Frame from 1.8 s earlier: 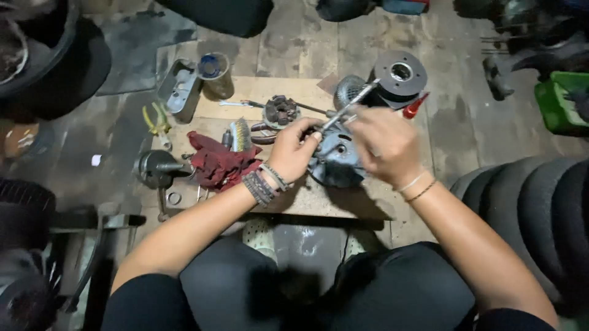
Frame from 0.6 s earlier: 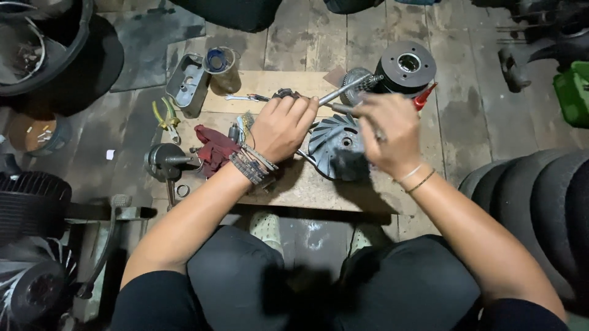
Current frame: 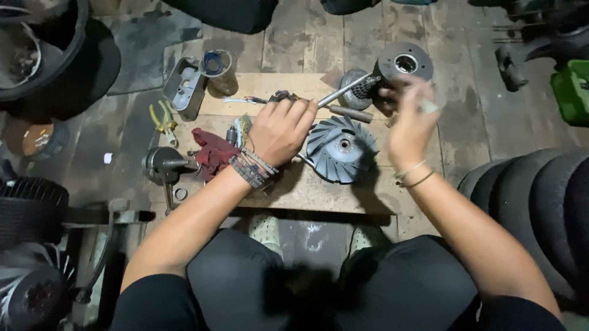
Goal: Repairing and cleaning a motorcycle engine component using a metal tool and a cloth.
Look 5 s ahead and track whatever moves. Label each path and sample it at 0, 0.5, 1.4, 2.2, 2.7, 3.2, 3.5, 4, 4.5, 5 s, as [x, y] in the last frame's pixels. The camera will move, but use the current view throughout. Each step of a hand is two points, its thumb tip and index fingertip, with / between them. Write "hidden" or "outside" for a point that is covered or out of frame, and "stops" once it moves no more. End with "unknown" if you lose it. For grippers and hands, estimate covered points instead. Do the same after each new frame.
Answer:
steel shaft with lever end: [334, 96] [354, 106] [342, 95] [340, 99] [337, 94] [339, 97] [341, 103] [337, 100] [326, 90] [307, 93]
thin metal scraper blade: [419, 101] [394, 107] [407, 104] [369, 120] [365, 117] [357, 124] [345, 135] [363, 121] [378, 104] [396, 112]
left hand: [310, 116]/[315, 102] [324, 122]/[329, 113] [301, 105]/[309, 114] [300, 103]/[306, 118] [294, 101]/[302, 109] [295, 104]/[300, 111] [299, 108]/[300, 119] [292, 108]/[297, 118] [287, 100]/[294, 99] [274, 101]/[278, 100]
right hand: [416, 84]/[393, 83] [374, 98]/[362, 99] [400, 94]/[391, 85] [361, 113]/[350, 107] [357, 115]/[350, 106] [347, 121]/[342, 114] [334, 131]/[328, 123] [357, 117]/[348, 109] [376, 105]/[363, 98] [389, 101]/[376, 95]

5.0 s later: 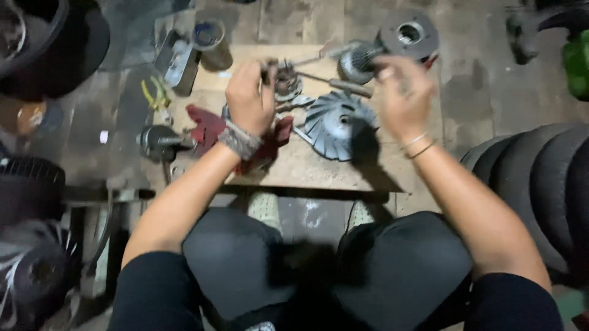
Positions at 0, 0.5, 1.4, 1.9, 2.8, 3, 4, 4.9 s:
steel shaft with lever end: [304, 62] [257, 88] [219, 95] [212, 92] [187, 90] [189, 89] [181, 95] [246, 67]
thin metal scraper blade: [398, 81] [337, 90] hidden hidden hidden hidden hidden hidden
dark red cloth: [221, 134] [221, 134] [223, 142] [236, 105] [319, 81] stops
wire brush with red handle: [240, 109] [240, 109] [240, 109] [240, 109] [240, 109] [240, 109] [245, 125] [323, 67]
left hand: [269, 70]/[273, 69] [223, 89]/[223, 103] [188, 106]/[195, 109] [176, 108]/[188, 118] [154, 111]/[170, 118] [154, 111]/[167, 117] [149, 113]/[165, 121] [228, 93]/[231, 90]
right hand: [390, 69]/[376, 63] [334, 115]/[335, 95] [260, 157]/[236, 125] [259, 86]/[255, 80] [249, 151]/[245, 144] [244, 155]/[239, 150] [258, 135]/[239, 131] [341, 104]/[339, 84]

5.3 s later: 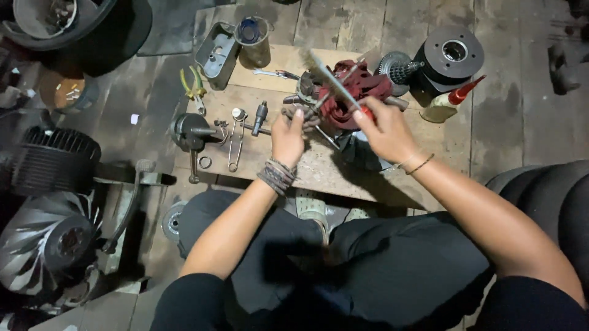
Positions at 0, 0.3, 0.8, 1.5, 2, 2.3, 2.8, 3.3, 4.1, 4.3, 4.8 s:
steel shaft with lever end: [329, 91] [273, 64] [292, 74] [306, 96] [291, 89] [304, 92] [305, 87] [302, 98] [248, 72] [300, 94] [341, 118]
wire brush with red handle: [339, 89] [326, 103] [326, 74] [311, 94] [309, 94] [302, 82] [291, 90] [308, 81] [326, 87] [355, 30] [384, 26]
left hand: [300, 109]/[306, 107] [254, 99]/[266, 98] [270, 104]/[273, 107] [281, 111]/[286, 119] [266, 115]/[271, 115] [274, 112]/[277, 114] [272, 113]/[276, 110] [272, 122]/[276, 123] [229, 106]/[231, 105] [275, 113]/[279, 114] [271, 122]/[316, 113]
right hand: [356, 115]/[354, 112] [354, 129]/[360, 133] [358, 110]/[366, 121] [339, 119]/[346, 132] [340, 121]/[347, 133] [344, 118]/[347, 125] [334, 124]/[345, 129] [341, 119]/[347, 121] [356, 118]/[364, 127] [349, 94]/[363, 100] [353, 86]/[368, 86]

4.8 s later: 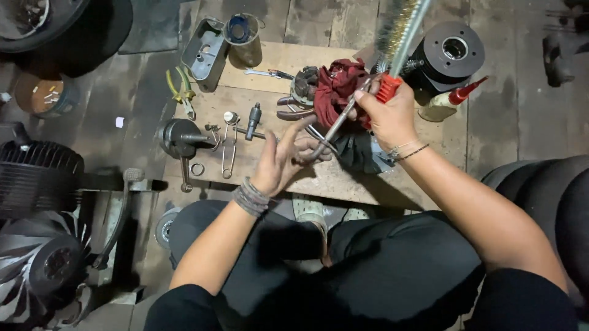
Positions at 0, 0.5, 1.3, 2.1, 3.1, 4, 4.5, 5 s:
steel shaft with lever end: [339, 123] [311, 125] [280, 119] [277, 115] [313, 135] [286, 117] [295, 124] [297, 119]
wire brush with red handle: [400, 51] [341, 79] [337, 104] [341, 105] [321, 118] [333, 103] [327, 106] [309, 126]
left hand: [265, 131]/[312, 117] [308, 138]/[315, 150] [278, 127]/[287, 137] [280, 129]/[287, 142] [306, 145]/[311, 157] [280, 123]/[289, 135] [293, 133]/[299, 143] [295, 138]/[298, 151]
right hand: [350, 89]/[367, 90] [348, 109]/[357, 120] [363, 120]/[377, 126] [356, 119]/[365, 121] [336, 124]/[344, 124] [354, 117]/[366, 117] [343, 119]/[355, 118] [328, 132]/[347, 128]

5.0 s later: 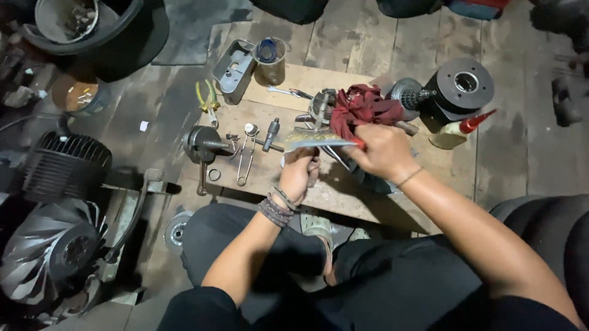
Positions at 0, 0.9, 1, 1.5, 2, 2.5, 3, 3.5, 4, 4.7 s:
wire brush with red handle: [327, 142] [328, 143] [350, 124] [361, 107] [375, 104] [374, 106] [364, 109] [356, 124] [341, 137] [377, 96]
left hand: [313, 153]/[314, 165] [318, 156]/[322, 165] [309, 149]/[313, 164] [305, 149]/[311, 162] [304, 147]/[310, 161] [299, 144]/[304, 159] [317, 153]/[320, 165] stops
right hand: [345, 149]/[363, 147] [348, 147]/[367, 144] [370, 132]/[385, 133] [383, 126]/[396, 126] [392, 122]/[409, 124] [393, 125]/[408, 129] [384, 128]/[396, 129] [375, 137]/[388, 137] [356, 145]/[374, 144] [386, 116]/[402, 120]

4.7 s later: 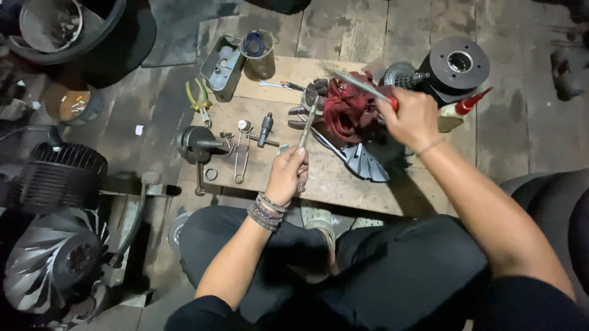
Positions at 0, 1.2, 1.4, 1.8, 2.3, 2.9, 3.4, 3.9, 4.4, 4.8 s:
steel shaft with lever end: [305, 135] [312, 141] [302, 143] [306, 137] [315, 142] [305, 138] [308, 140] [311, 143] stops
wire brush with red handle: [364, 86] [344, 102] [322, 139] [320, 139] [333, 131] [364, 96] [342, 126] [324, 140] [346, 97] [340, 120]
left hand: [303, 148]/[307, 161] [311, 155]/[314, 166] [307, 149]/[313, 154] [307, 149]/[309, 151] [316, 152]/[313, 170] [304, 148]/[308, 159] [309, 149]/[312, 159] [313, 154]/[315, 160] [307, 154]/[310, 168] [312, 153]/[315, 165]
right hand: [375, 107]/[392, 110] [363, 122]/[374, 124] [345, 144]/[358, 140] [344, 144]/[352, 139] [350, 135]/[360, 136] [376, 114]/[387, 117] [363, 136]/[376, 136] [345, 146]/[358, 140] [363, 113]/[378, 113] [357, 128]/[369, 124]

